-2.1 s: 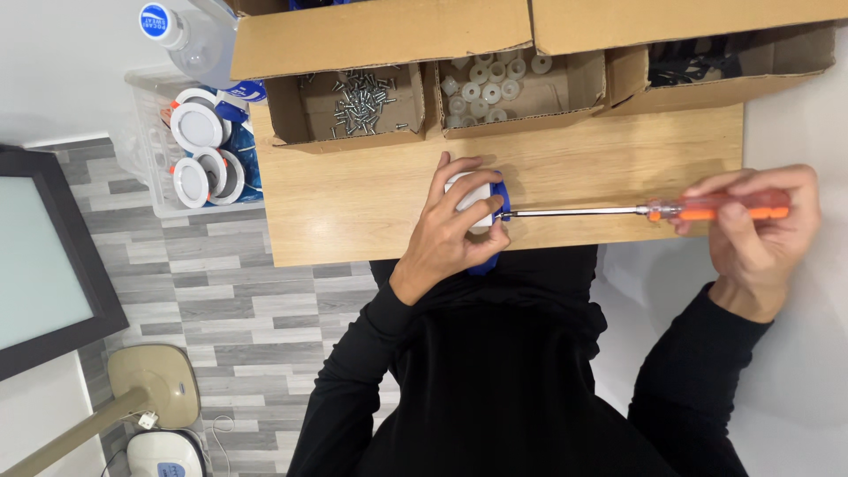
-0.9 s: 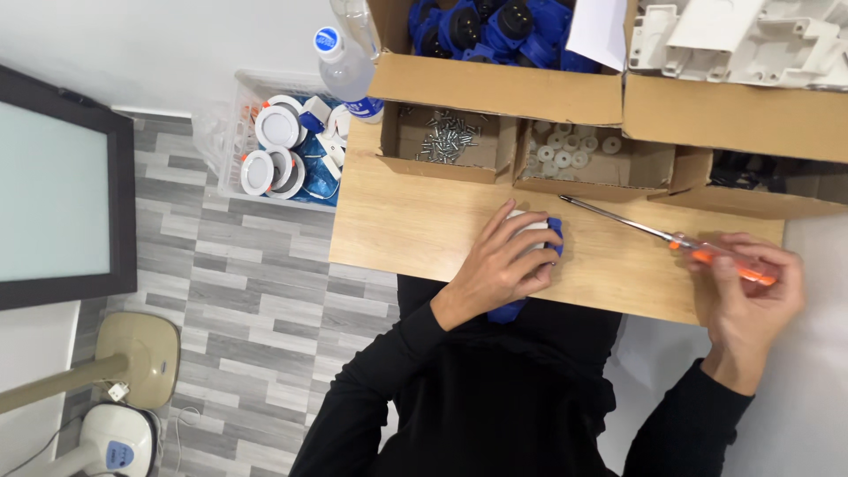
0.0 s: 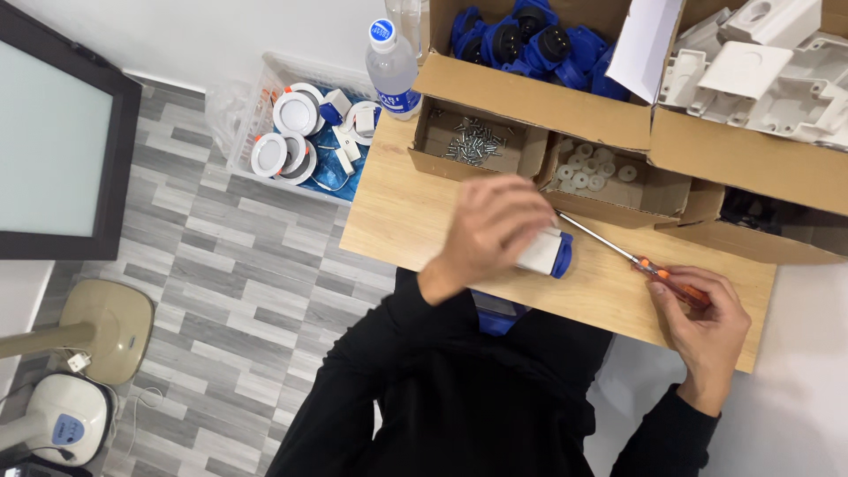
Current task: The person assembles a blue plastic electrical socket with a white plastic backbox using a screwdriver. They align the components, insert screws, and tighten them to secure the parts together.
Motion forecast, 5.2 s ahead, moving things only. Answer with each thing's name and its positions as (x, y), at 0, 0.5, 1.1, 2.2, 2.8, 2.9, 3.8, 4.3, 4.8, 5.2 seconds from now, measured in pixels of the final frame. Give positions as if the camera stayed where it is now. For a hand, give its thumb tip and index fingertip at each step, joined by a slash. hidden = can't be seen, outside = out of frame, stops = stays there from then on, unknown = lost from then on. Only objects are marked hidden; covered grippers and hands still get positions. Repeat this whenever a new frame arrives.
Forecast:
blue socket with flip lid: (563, 254) (563, 254) (563, 254) (563, 254) (568, 255) (563, 263) (573, 266) (576, 269) (586, 271) (598, 262)
white plastic backbox: (537, 250) (537, 250) (537, 250) (537, 250) (537, 250) (535, 242) (467, 218) stops
black rubber gasket: (555, 254) (555, 254) (555, 254) (555, 254) hidden hidden hidden (575, 273) (582, 275) (633, 228)
left hand: (546, 226)/(550, 219) (586, 353)/(586, 343) outside/(559, 475) outside (568, 321)/(583, 305) (564, 284)/(584, 255) (552, 261)/(583, 253) (562, 256)/(585, 256) (563, 253)/(581, 260) (609, 214)/(633, 214)
right hand: (654, 282)/(668, 280) (656, 282)/(668, 281) (658, 282)/(670, 281) (560, 291)/(587, 246) (543, 277)/(563, 235) (543, 277)/(564, 239) (553, 273)/(575, 239) (562, 274)/(590, 244) (561, 281)/(599, 246) (576, 269)/(616, 240)

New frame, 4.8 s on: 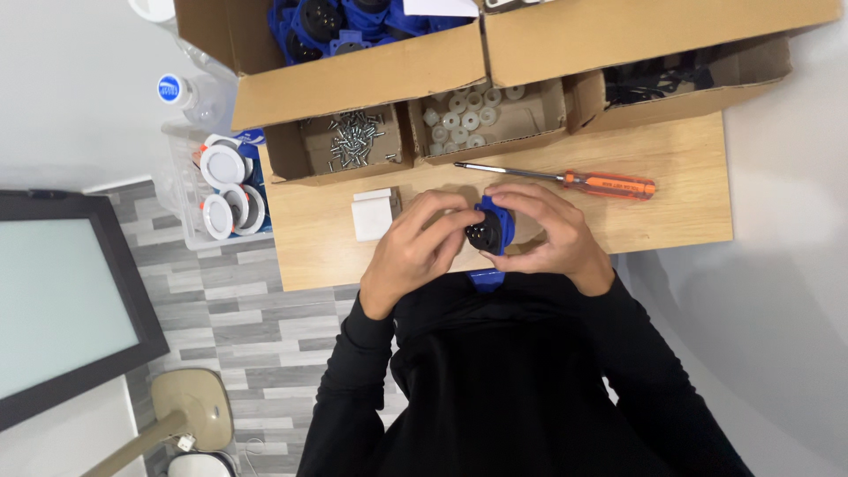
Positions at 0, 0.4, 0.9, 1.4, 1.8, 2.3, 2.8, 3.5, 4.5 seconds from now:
orange-handled screwdriver: (555, 178) (555, 178) (555, 178) (555, 178) (555, 178) (555, 178) (562, 201) (524, 283) (527, 277)
blue socket with flip lid: (490, 227) (497, 211) (496, 215) (491, 196) (490, 221) (459, 215) (447, 208) (470, 209) (463, 222)
black rubber gasket: (492, 231) (477, 184) (683, 92) hidden hidden hidden hidden hidden hidden
left hand: (462, 218)/(479, 220) (447, 181)/(463, 174) (656, 81)/(683, 74) (579, 167)/(589, 157) (495, 249)/(462, 196) (483, 230)/(442, 180) (423, 206)/(448, 178) (446, 202)/(472, 180) (450, 214)/(461, 209)
right hand: (477, 244)/(490, 197) (486, 226)/(503, 183) (487, 232)/(511, 188) (487, 232)/(505, 196) (475, 245)/(498, 194) (508, 214)/(526, 186) (564, 205)/(554, 197) (535, 288)/(518, 265) (527, 283)/(510, 260)

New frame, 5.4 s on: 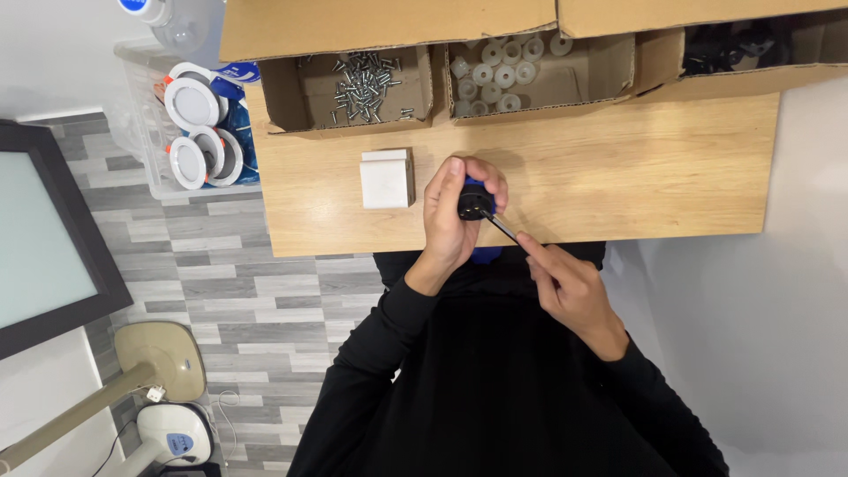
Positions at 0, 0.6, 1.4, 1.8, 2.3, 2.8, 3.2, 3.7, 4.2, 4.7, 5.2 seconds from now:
blue socket with flip lid: (474, 200) (474, 197) (478, 193) (482, 193) stops
left hand: (455, 165)/(484, 175) (459, 162)/(482, 174) (467, 162)/(487, 167) (475, 165)/(494, 169) (470, 165)/(488, 165) (467, 168)/(488, 166) (465, 170)/(486, 165) (468, 167)/(490, 162) (474, 168)/(493, 162) stops
right hand: (533, 261)/(519, 232) (535, 265)/(513, 235) (548, 253)/(525, 229) (535, 261)/(519, 233) (532, 256)/(517, 226) (534, 259)/(517, 230) (529, 262)/(513, 232) (536, 262)/(516, 231) (537, 265)/(523, 234) (547, 255)/(524, 232) (532, 268)/(516, 237)

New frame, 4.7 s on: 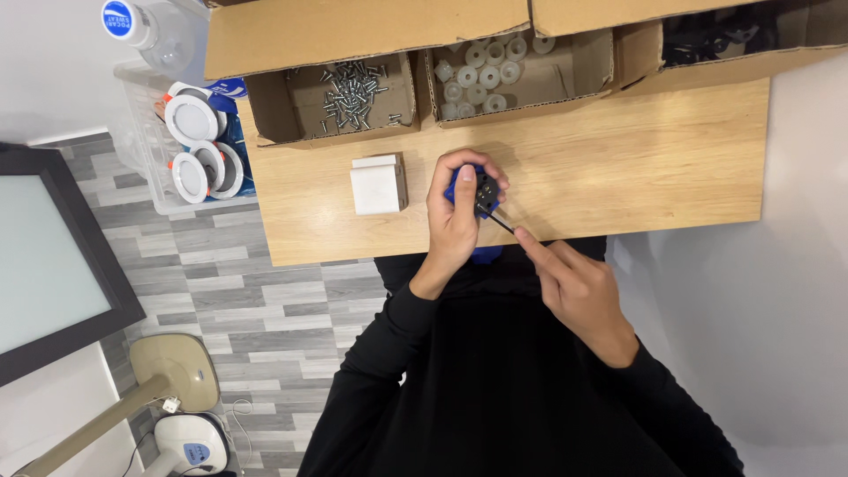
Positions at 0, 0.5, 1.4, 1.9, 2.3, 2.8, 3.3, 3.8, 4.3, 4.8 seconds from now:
orange-handled screwdriver: (537, 250) (527, 258) (513, 279) (529, 262) (530, 251) (594, 222) (586, 161) (579, 159) stops
left hand: (467, 168)/(484, 161) (464, 169)/(485, 163) (465, 173)/(495, 175) (461, 172)/(488, 166) (448, 169)/(478, 164) (457, 195)/(470, 155) (483, 225)/(462, 154) (477, 211)/(461, 152) (452, 166)/(497, 156) (455, 170)/(495, 157)
right hand: (541, 252)/(517, 230) (528, 266)/(509, 236) (519, 277)/(496, 244) (531, 268)/(513, 235) (524, 262)/(506, 231) (588, 221)/(575, 189) (572, 154)/(556, 150) (556, 152)/(554, 146) (542, 159)/(555, 145) (476, 214)/(481, 171)

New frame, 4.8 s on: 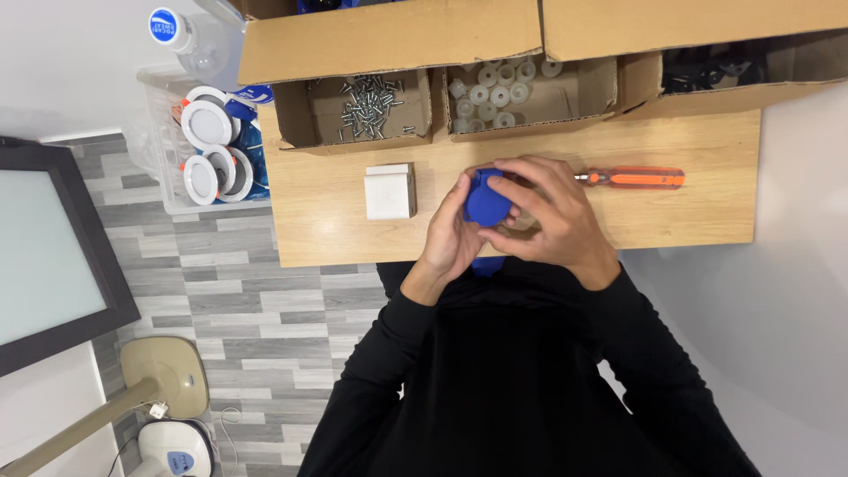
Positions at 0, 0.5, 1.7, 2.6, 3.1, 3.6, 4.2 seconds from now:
blue socket with flip lid: (488, 199) (496, 209) (499, 224) (500, 223) (501, 221) (494, 214) (503, 204)
left hand: (463, 181)/(501, 171) (468, 182)/(508, 175) (480, 184)/(520, 215) (483, 184)/(522, 210) (478, 187)/(515, 198) (477, 194)/(516, 179) (531, 230)/(495, 175)
right hand: (482, 222)/(489, 181) (490, 226)/(500, 191) (569, 183)/(554, 217) (542, 243)/(519, 194) (482, 249)/(512, 188) (486, 240)/(504, 174) (528, 204)/(517, 166)

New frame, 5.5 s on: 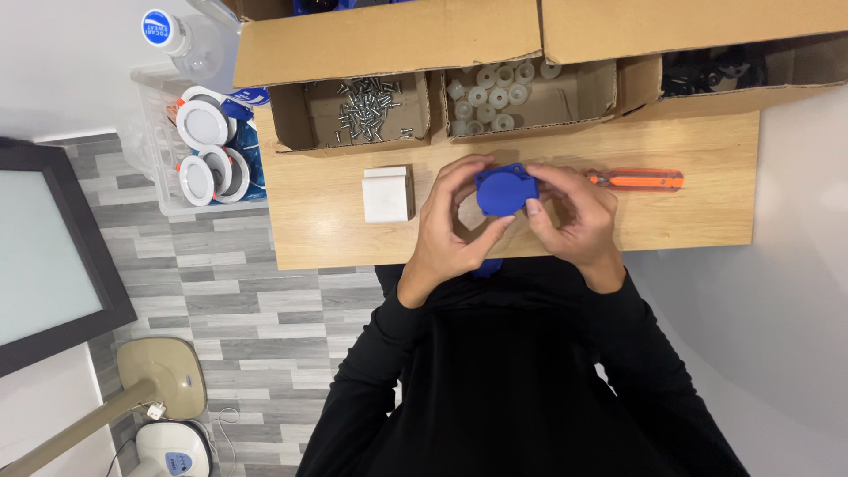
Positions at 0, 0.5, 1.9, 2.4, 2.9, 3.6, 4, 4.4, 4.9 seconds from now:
white plastic backbox: (388, 193) (388, 193) (388, 193) (384, 191) (440, 195) (509, 203) (500, 201) (498, 203) (490, 212)
left hand: (515, 216)/(482, 158) (499, 208)/(486, 158) (397, 74)/(366, 39) (415, 213)/(360, 164) (451, 228)/(415, 169) (514, 234)/(513, 197) (513, 247)/(480, 171) (514, 236)/(480, 166) (507, 235)/(478, 175)
right hand: (525, 193)/(527, 166) (522, 201)/(516, 186) (539, 193)/(530, 197) (527, 189)/(522, 201) (523, 191)/(517, 192) (502, 230)/(516, 167) (491, 232)/(528, 168) (494, 225)/(524, 188) (510, 248)/(534, 157)

